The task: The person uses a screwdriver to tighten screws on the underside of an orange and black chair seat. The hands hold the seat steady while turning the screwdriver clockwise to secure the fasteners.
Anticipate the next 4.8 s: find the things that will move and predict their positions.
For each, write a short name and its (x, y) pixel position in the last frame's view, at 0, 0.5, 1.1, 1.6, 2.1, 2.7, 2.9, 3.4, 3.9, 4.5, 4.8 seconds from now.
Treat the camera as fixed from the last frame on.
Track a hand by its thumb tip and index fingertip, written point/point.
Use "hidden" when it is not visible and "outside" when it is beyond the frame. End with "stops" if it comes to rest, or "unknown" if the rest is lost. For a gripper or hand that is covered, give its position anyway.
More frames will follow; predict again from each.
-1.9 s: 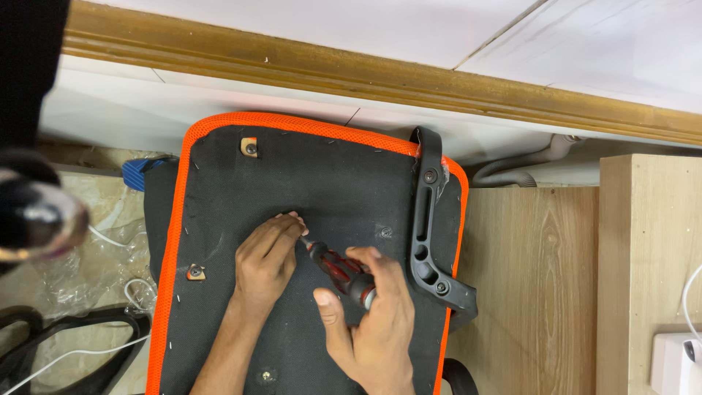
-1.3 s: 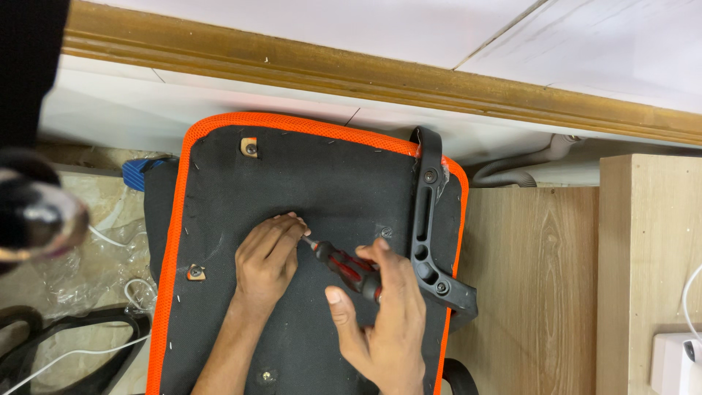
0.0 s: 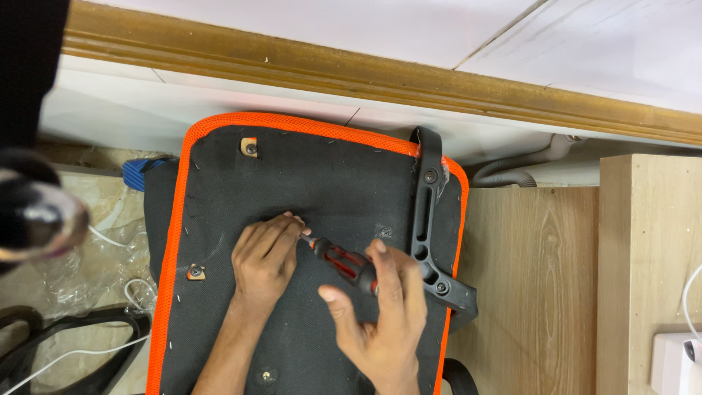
right hand: (326, 292)/(381, 241) (321, 291)/(357, 248) (331, 294)/(359, 253) (343, 291)/(364, 254) (347, 271)/(389, 240) (350, 285)/(398, 242) (336, 286)/(381, 250) (355, 269)/(390, 244) (346, 273)/(392, 242) (344, 291)/(389, 237) (348, 272)/(371, 241)

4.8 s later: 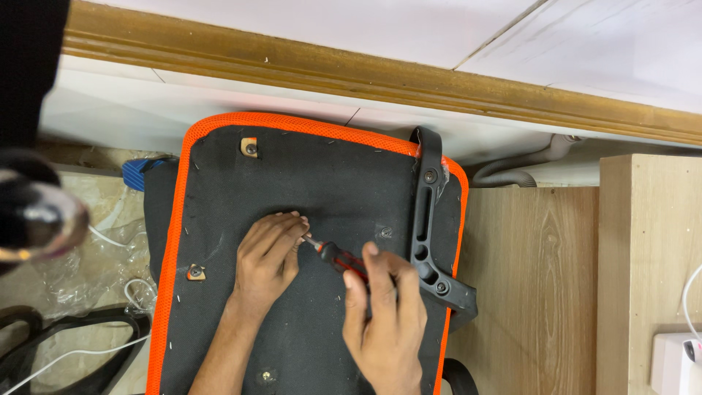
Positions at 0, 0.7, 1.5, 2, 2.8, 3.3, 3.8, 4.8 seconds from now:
red and black screwdriver: (343, 261) (335, 268) (337, 263) (348, 275) (352, 261) (354, 258) (346, 266) (346, 265)
right hand: (349, 272)/(371, 241) (336, 284)/(365, 256) (337, 286)/(370, 251) (352, 294)/(405, 248) (361, 293)/(398, 248) (366, 277)/(400, 238) (339, 295)/(387, 253) (343, 288)/(379, 257)

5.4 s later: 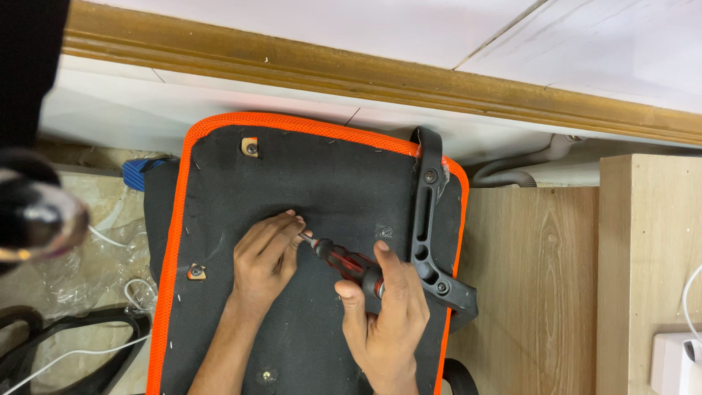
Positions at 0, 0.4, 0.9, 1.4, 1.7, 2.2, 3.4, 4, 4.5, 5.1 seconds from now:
red and black screwdriver: (343, 261) (341, 265) (342, 260) (339, 262) (347, 259) (347, 259) (346, 260) (339, 258) (340, 260) (328, 267)
left hand: (303, 228)/(302, 224) (298, 228)/(303, 225) (293, 228)/(305, 223) stops
right hand: (342, 280)/(382, 243) (330, 292)/(371, 249) (340, 282)/(383, 249) (332, 283)/(363, 254) (339, 282)/(394, 245) (336, 296)/(390, 249) (350, 285)/(384, 245) (341, 289)/(384, 250) (356, 283)/(386, 246) (330, 292)/(356, 263)

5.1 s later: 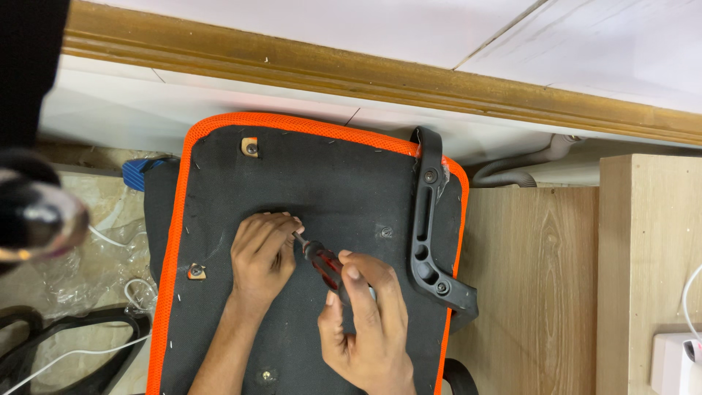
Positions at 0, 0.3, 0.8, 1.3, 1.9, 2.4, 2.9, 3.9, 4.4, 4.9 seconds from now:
red and black screwdriver: (327, 267) (346, 259) stops
left hand: (291, 224)/(297, 223) (295, 226)/(296, 222) (291, 225)/(294, 222) (293, 228)/(303, 221) (306, 229)/(303, 223) (302, 227)/(303, 223) stops
right hand: (329, 292)/(356, 263) (338, 281)/(395, 237) (337, 290)/(392, 245) (343, 284)/(373, 252) (344, 285)/(384, 240) (337, 285)/(382, 241) (329, 293)/(369, 250) (344, 279)/(371, 252) (344, 297)/(380, 249) (339, 281)/(385, 248)

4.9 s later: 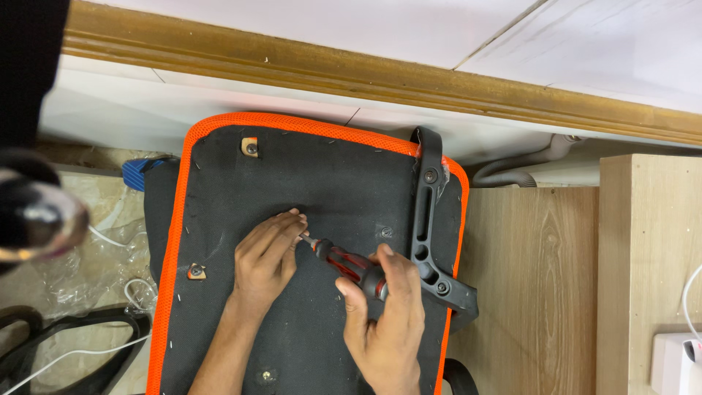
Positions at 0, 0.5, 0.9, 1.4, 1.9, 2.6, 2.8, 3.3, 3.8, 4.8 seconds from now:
red and black screwdriver: (343, 262) (339, 267) (334, 265) (340, 265) (338, 266) (335, 269) (328, 276) (331, 271) (324, 269) (336, 266)
right hand: (339, 281)/(386, 248) (320, 298)/(372, 253) (328, 286)/(365, 253) (345, 289)/(381, 249) (342, 291)/(377, 255) (310, 289)/(365, 246) (333, 305)/(344, 268) (315, 295)/(355, 258) (322, 283)/(341, 267) (347, 294)/(365, 255)

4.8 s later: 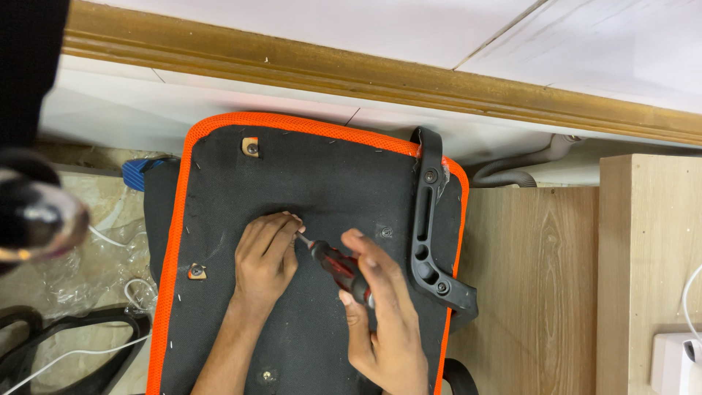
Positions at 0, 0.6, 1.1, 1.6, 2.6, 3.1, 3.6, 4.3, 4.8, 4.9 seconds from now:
red and black screwdriver: (336, 266) (335, 269) (323, 278) (339, 273) (324, 279) (340, 269) (353, 262) (354, 259) (355, 253) (358, 251)
right hand: (346, 294)/(364, 255) (317, 299)/(370, 248) (320, 300)/(351, 255) (311, 294)/(368, 249) (310, 304)/(333, 270) (319, 311)/(369, 248) (335, 279)/(385, 245) (346, 269)/(386, 237) (347, 263)/(392, 237) (356, 269)/(398, 237)

